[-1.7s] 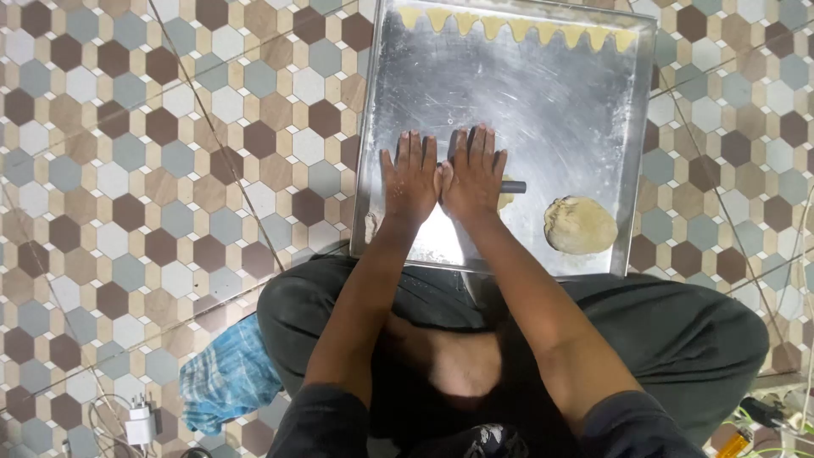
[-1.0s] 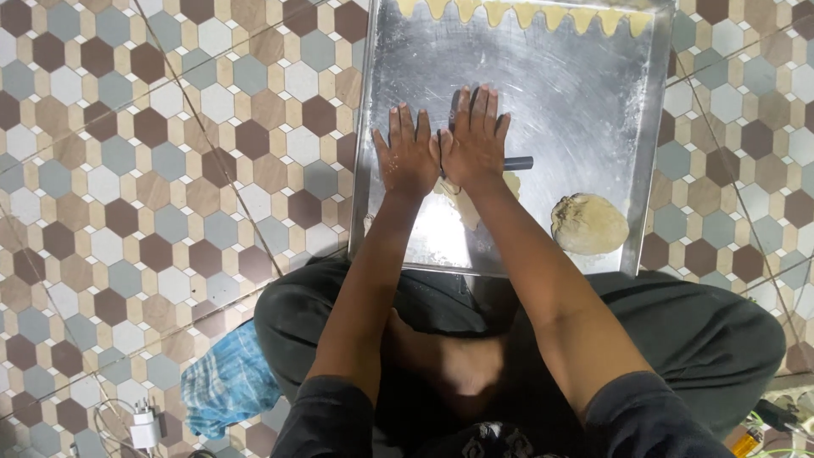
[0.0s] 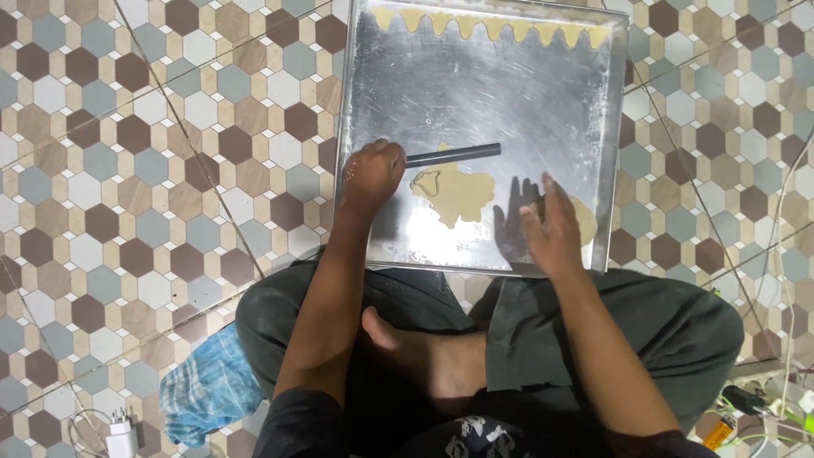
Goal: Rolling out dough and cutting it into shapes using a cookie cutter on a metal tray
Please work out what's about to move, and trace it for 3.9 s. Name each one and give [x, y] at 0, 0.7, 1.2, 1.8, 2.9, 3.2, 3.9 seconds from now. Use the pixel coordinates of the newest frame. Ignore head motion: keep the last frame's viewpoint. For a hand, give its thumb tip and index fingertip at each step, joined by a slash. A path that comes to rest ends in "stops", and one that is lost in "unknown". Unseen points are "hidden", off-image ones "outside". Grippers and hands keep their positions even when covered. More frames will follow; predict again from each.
dark gray pipe rolling pin: [435, 158] [427, 142] [433, 175] [441, 178] [434, 181] [428, 183] [443, 168]
left hand: [402, 159]/[396, 161] [392, 143]/[394, 138] [406, 178]/[402, 167] [429, 192]/[422, 177] [393, 168]/[384, 146] [382, 174]/[373, 154] [397, 181]/[395, 166]
right hand: [523, 214]/[545, 179] [458, 152]/[460, 136] [450, 211]/[458, 181] [455, 213]/[458, 179] [448, 215]/[450, 182] [445, 214]/[445, 184] [456, 208]/[460, 172]

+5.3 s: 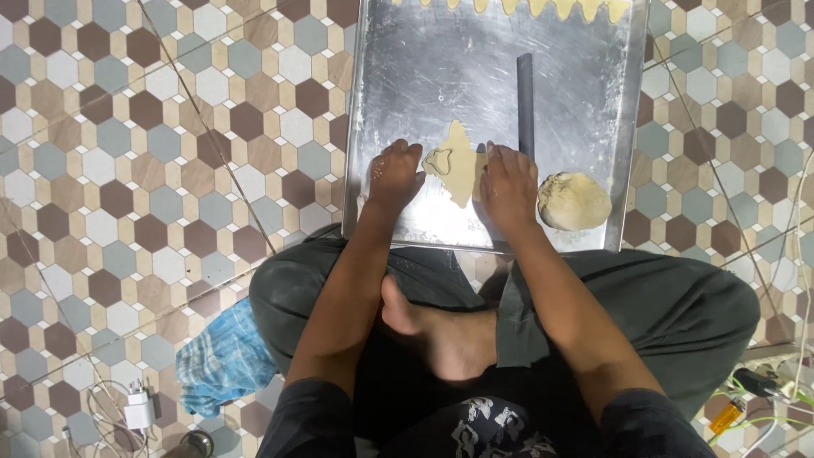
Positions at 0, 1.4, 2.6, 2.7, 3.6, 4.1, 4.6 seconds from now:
small tree-shaped dough cutout: [440, 162] [442, 161] [445, 165] [445, 165] [441, 164] [440, 162] [429, 148]
left hand: [419, 174]/[414, 158] [422, 168]/[420, 162] [428, 165]/[431, 164] [429, 166]/[431, 167] [430, 163]/[427, 164] [425, 158]/[424, 160] [393, 120]/[420, 135]
right hand: [483, 172]/[488, 145] [448, 179]/[442, 155] [451, 178]/[443, 150] [452, 178]/[444, 151] [449, 178]/[441, 144] [445, 177]/[444, 143] [427, 164]/[429, 142]

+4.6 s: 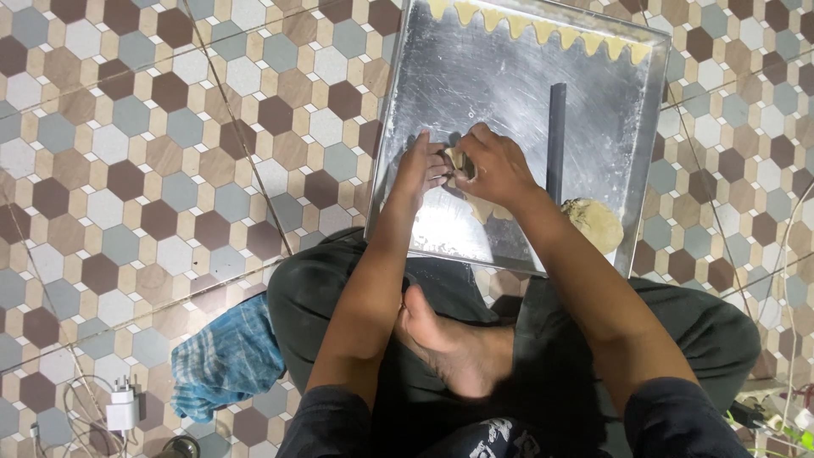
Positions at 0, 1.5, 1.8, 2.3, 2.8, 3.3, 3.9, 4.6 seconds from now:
small metal cookie cutter: [459, 163] [512, 176] [509, 208] [497, 197] [492, 192] [492, 190] [488, 186] [494, 189]
left hand: [423, 129]/[442, 146] [445, 147]/[447, 147] [433, 142]/[432, 126] [441, 172]/[442, 143] [442, 168]/[439, 142] [445, 156]/[436, 124] [465, 181]/[463, 162] [484, 200]/[476, 180]
right hand: [455, 174]/[460, 153] [500, 184]/[510, 161] [502, 220]/[519, 196] [487, 212]/[499, 187] [483, 207]/[492, 181] [486, 205]/[495, 179] [486, 204]/[506, 175] [503, 190]/[503, 181]

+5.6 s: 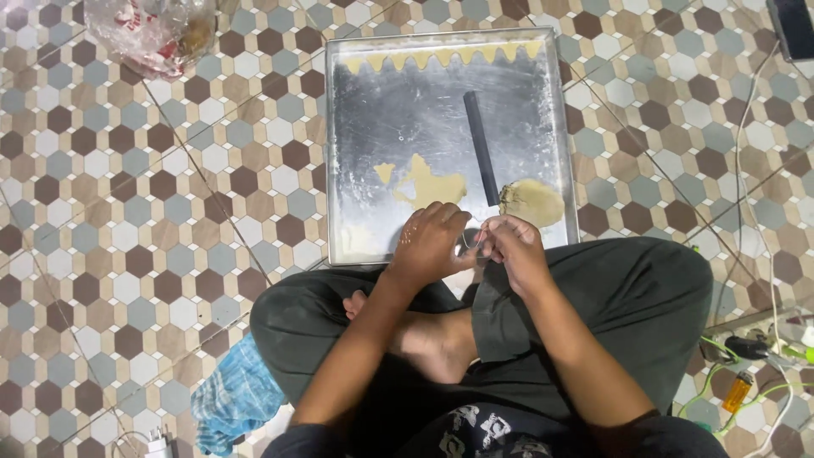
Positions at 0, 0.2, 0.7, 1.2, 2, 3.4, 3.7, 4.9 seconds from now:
small metal cookie cutter: [473, 238] [471, 238] [475, 246] [471, 246] [471, 246] [462, 241] [451, 235] [419, 200]
left hand: [474, 248]/[467, 219] [488, 246]/[479, 217] [463, 237]/[478, 232] [466, 236]/[473, 239] [476, 239]/[478, 235] [472, 254]/[461, 222] [454, 243]/[448, 216] [432, 211]/[405, 197]
right hand: [492, 224]/[485, 227] [497, 221]/[489, 226] [480, 240]/[482, 230] [478, 242]/[477, 237] [480, 237]/[472, 236] [477, 238]/[473, 228] [476, 229]/[475, 216] [485, 224]/[478, 227]

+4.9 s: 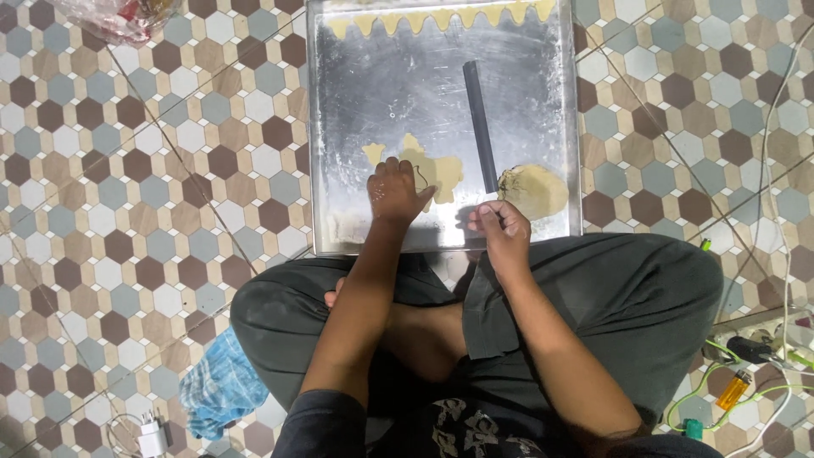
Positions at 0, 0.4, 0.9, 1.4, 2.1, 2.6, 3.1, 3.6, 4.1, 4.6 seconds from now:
dark gray pipe rolling pin: [481, 126] [481, 126] [481, 126] [481, 126] [476, 130] [502, 93] [504, 104] [452, 133] [427, 175] [427, 177]
left hand: [433, 190]/[404, 175] [416, 188]/[406, 177] [444, 190]/[423, 174] [429, 192]/[425, 164] [418, 196]/[401, 174] [432, 191]/[417, 175] [428, 193]/[417, 164] [386, 169]/[380, 152] [394, 178]/[393, 171] [397, 185]/[393, 173]
right hand: [487, 207]/[479, 211] [486, 207]/[479, 211] [487, 209]/[480, 211] [489, 210]/[483, 211] [484, 172]/[496, 149] [497, 148]/[510, 130] [488, 155]/[503, 146] [464, 172]/[472, 151] [454, 187]/[451, 173] [449, 190]/[447, 172]

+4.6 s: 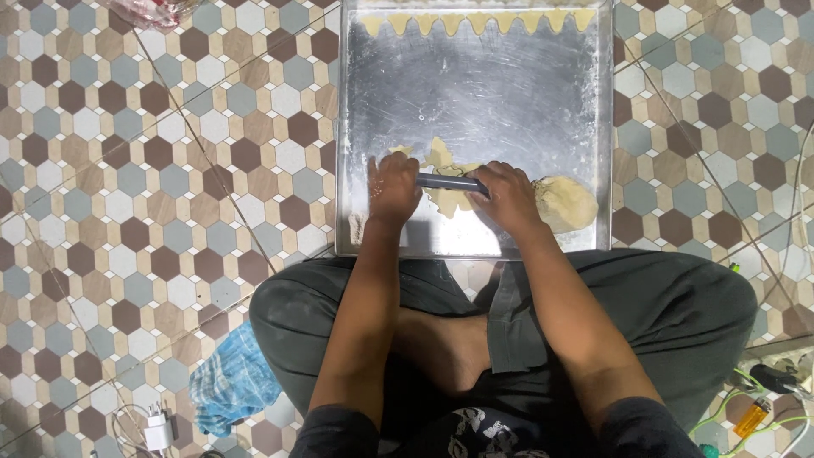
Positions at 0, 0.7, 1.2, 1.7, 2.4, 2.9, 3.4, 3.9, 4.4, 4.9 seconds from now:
dark gray pipe rolling pin: [450, 182] [345, 162] [354, 136] [359, 135] [364, 135] [365, 136] [368, 135] [370, 137] [370, 133] [395, 137]
small metal cookie cutter: [446, 178] [441, 173] [452, 173] [449, 175] [446, 175] [448, 175] [440, 178] [434, 182] [431, 178] [459, 200]
left hand: [415, 187]/[412, 174] [362, 206]/[356, 222] [373, 180]/[368, 196] [375, 182]/[371, 193] [378, 183]/[374, 195] [379, 183]/[376, 194] [381, 183]/[378, 196] [383, 181]/[380, 195] [385, 181]/[380, 191] [400, 189]/[397, 199]
right hand: [471, 196]/[470, 177] [456, 178]/[438, 169] [460, 185]/[452, 165] [452, 185]/[463, 154] [453, 187]/[451, 170] [451, 188]/[451, 168] [443, 191]/[437, 180] [445, 183]/[440, 178] [442, 181]/[437, 179] [456, 206]/[456, 194]

